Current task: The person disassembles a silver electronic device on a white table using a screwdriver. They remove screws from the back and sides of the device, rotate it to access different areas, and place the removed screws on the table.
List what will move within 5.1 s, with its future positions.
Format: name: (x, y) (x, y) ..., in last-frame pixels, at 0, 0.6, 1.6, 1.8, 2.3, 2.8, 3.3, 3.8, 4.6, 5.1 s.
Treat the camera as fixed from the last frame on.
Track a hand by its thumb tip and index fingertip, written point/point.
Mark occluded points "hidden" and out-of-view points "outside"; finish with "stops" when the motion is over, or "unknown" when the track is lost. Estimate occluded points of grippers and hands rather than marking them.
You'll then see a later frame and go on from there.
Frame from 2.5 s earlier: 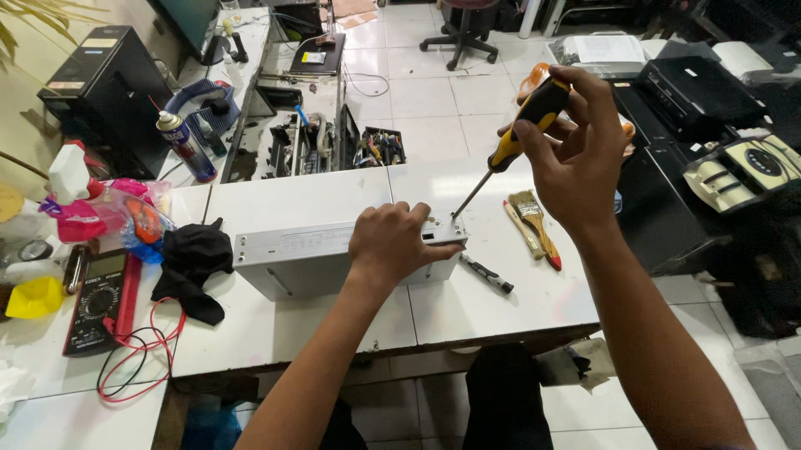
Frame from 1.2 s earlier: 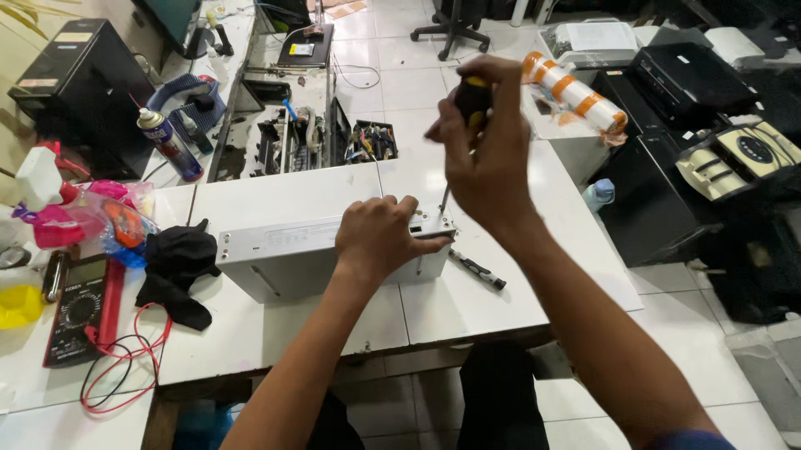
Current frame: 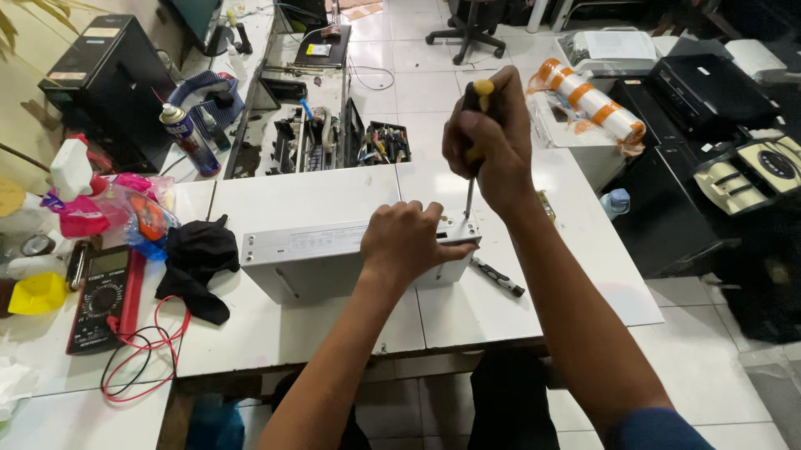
silver rectangular electronic device: (350, 256) (353, 258) (353, 257) (353, 258) (358, 266) (367, 280) (371, 270) (372, 253) (382, 271) (380, 268)
yellow and black screwdriver: (476, 140) (506, 136) (528, 156) (523, 159) (556, 161) (489, 262) (489, 227) (501, 170) (399, 295) (405, 319)
left hand: (475, 250)/(424, 229) (478, 257)/(427, 234) (479, 255)/(428, 231) (480, 255)/(427, 232) (476, 273)/(433, 241) (466, 288)/(448, 244) (286, 365)/(269, 258) (340, 310)/(298, 285) (367, 332)/(313, 307) (364, 330)/(313, 306)
right hand: (463, 114)/(485, 106) (504, 83)/(513, 86) (547, 139)/(561, 94) (542, 142)/(554, 100) (573, 141)/(596, 94) (483, 296)/(471, 238) (470, 263)/(463, 219) (476, 190)/(473, 150) (422, 295)/(413, 268) (425, 319)/(419, 293)

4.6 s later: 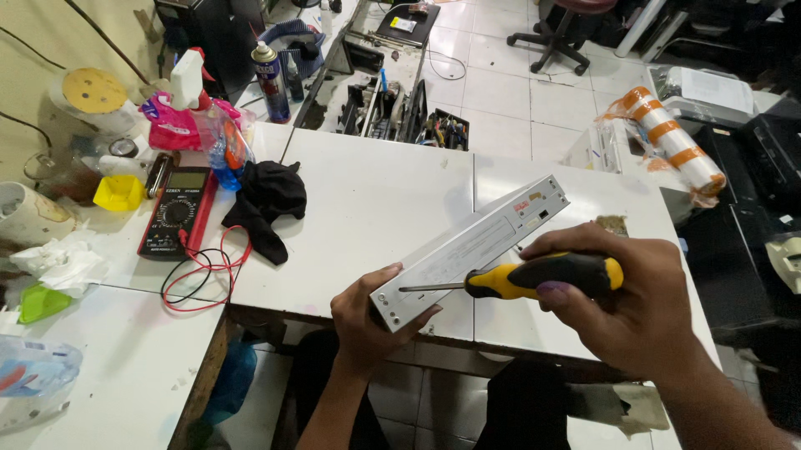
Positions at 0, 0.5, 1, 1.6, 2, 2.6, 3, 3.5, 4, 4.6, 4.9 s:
silver rectangular electronic device: (469, 254) (468, 250) (469, 250) (497, 219) (491, 241) (469, 206) (457, 223) (474, 215) (444, 219) (428, 221) (435, 214)
yellow and black screwdriver: (513, 279) (516, 304) (505, 303) (467, 223) (457, 217) (469, 263) (441, 245) (398, 249) (412, 229) (387, 204) (374, 203)
left hand: (438, 308)/(395, 270) (436, 306)/(393, 269) (435, 305)/(393, 268) (422, 295)/(395, 269) (445, 305)/(407, 275) (422, 278)/(387, 254) (426, 279)/(385, 254) (409, 281)/(375, 244) (420, 263)/(374, 244) stops
right hand: (542, 285)/(533, 256) (546, 308)/(532, 282) (522, 311)/(515, 281) (435, 208)/(446, 212) (434, 181)/(452, 181) (476, 266)/(466, 231) (456, 223)/(438, 203) (362, 252)/(393, 226) (371, 243)/(425, 174) (376, 184)/(372, 138) (373, 175)/(368, 133)

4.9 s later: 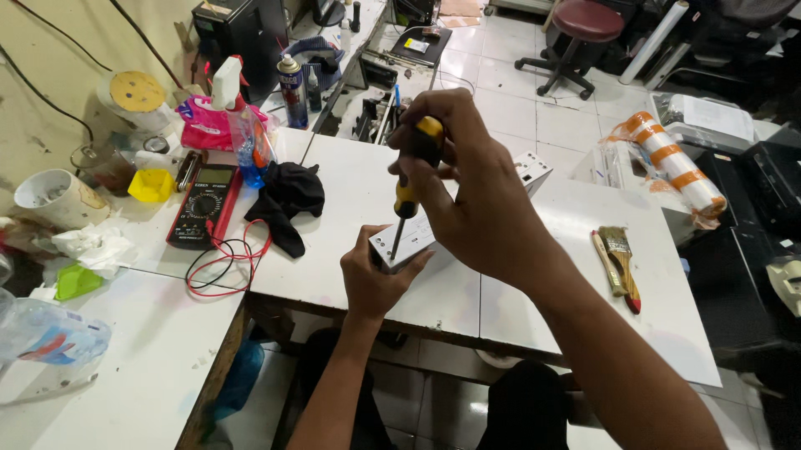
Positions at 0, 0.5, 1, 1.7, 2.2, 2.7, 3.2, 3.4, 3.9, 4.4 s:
silver rectangular electronic device: (451, 212) (482, 207) (444, 226) (451, 229) (453, 231) (452, 238) (457, 238) (458, 236) stops
yellow and black screwdriver: (411, 184) (394, 195) (401, 185) (416, 170) (404, 178) (414, 190) (414, 185) (410, 185) (392, 179) (401, 172)
right hand: (411, 160)/(410, 124) (384, 144)/(394, 135) (392, 143)/(394, 115) (419, 130)/(429, 92) (394, 158)/(407, 105) (404, 163)/(421, 116) (406, 164)/(417, 98) (406, 168)/(411, 97) (380, 167)/(374, 91) (393, 141)/(391, 81)

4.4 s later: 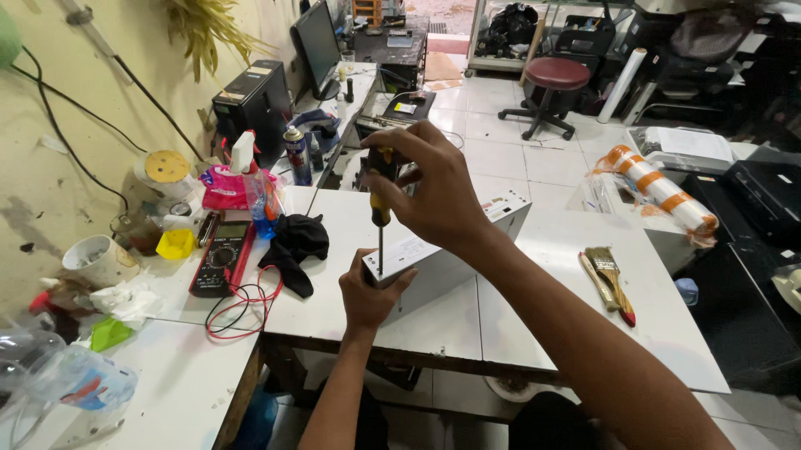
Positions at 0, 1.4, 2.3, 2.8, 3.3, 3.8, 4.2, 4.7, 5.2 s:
silver rectangular electronic device: (443, 256) (445, 254) (443, 254) (445, 254) (441, 253) (445, 261) (438, 267) (440, 290) (443, 295)
yellow and black screwdriver: (380, 200) (390, 193) (413, 180) (610, 253) (658, 291) (704, 283) (607, 306) (602, 313) (670, 308)
tiny metal screw: hidden (380, 273) (383, 261) (529, 289) (576, 301) (611, 304) hidden hidden hidden
left hand: (416, 269)/(385, 259) (416, 271)/(386, 260) (415, 269)/(385, 258) (411, 279)/(384, 261) (408, 279)/(380, 264) (406, 285)/(381, 263) (392, 289)/(374, 260) (398, 318)/(384, 275) (397, 320)/(386, 277)
right hand: (372, 177)/(366, 133) (384, 176)/(385, 128) (422, 154)/(427, 108) (635, 237)/(660, 220) (676, 287)/(702, 281) (731, 280)/(761, 266) (575, 314)/(588, 283) (581, 326)/(591, 329) (680, 297)/(658, 302)

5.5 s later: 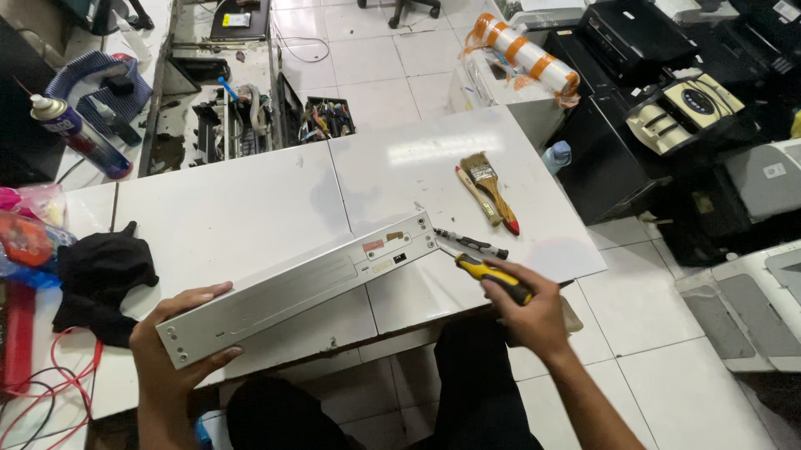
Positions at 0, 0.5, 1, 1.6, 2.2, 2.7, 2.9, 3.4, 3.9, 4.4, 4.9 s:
yellow and black screwdriver: (482, 271) (435, 263) (439, 258) stops
slim black and silver precision screwdriver: (473, 244) (473, 244) (499, 233) (447, 299) (531, 294) (532, 285) (525, 305) (359, 335) (356, 320) (371, 327) (387, 332)
right hand: (483, 282)/(486, 257) (437, 275)/(445, 250) (494, 247)/(493, 237) (454, 320)/(446, 295) (535, 319)/(512, 303) (532, 300)/(541, 286) (527, 296)/(535, 284) (439, 293)/(448, 274) (449, 289)/(457, 274) (446, 302)/(456, 286) (446, 314)/(453, 300)

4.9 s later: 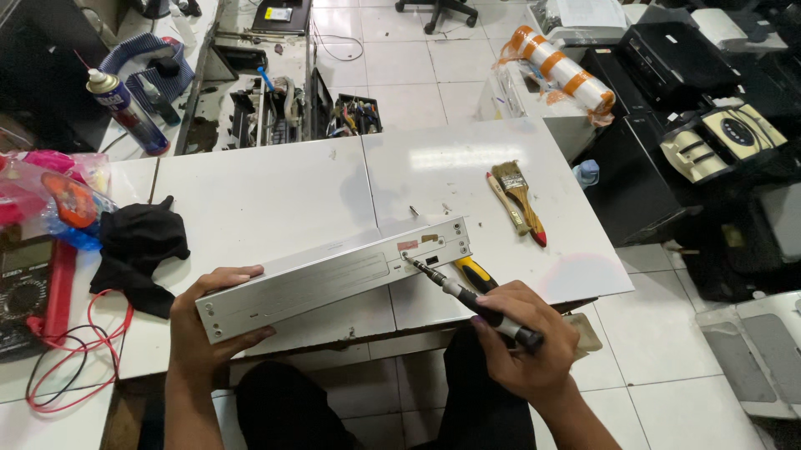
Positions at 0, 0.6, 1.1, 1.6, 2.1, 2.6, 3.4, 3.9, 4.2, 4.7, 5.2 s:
silver rectangular electronic device: (334, 279) (335, 278) (335, 274) (332, 245) (331, 244) (330, 243) (328, 245) (328, 254) (329, 244) (349, 256) (351, 246)
slim black and silver precision screwdriver: (473, 301) (477, 292) (449, 268) (461, 221) (446, 203) (437, 196) (433, 196) (426, 206) (427, 198) (450, 211) (433, 187)
left hand: (272, 333)/(247, 280) (272, 333)/(247, 280) (275, 330)/(248, 278) (277, 305)/(246, 267) (278, 304)/(247, 266) (279, 305)/(248, 267) (279, 306)/(248, 266) (280, 311)/(248, 272) (278, 305)/(246, 267) (284, 311)/(260, 267) (304, 272)/(277, 211)
right hand: (474, 315)/(483, 302) (478, 304)/(488, 290) (431, 265)/(454, 264) (488, 236)/(469, 249) (461, 203)/(445, 199) (446, 199)/(427, 198) (438, 196)/(428, 199) (437, 199)/(432, 196) (438, 201)/(427, 195) (457, 212)/(449, 216) (444, 183)/(433, 180)

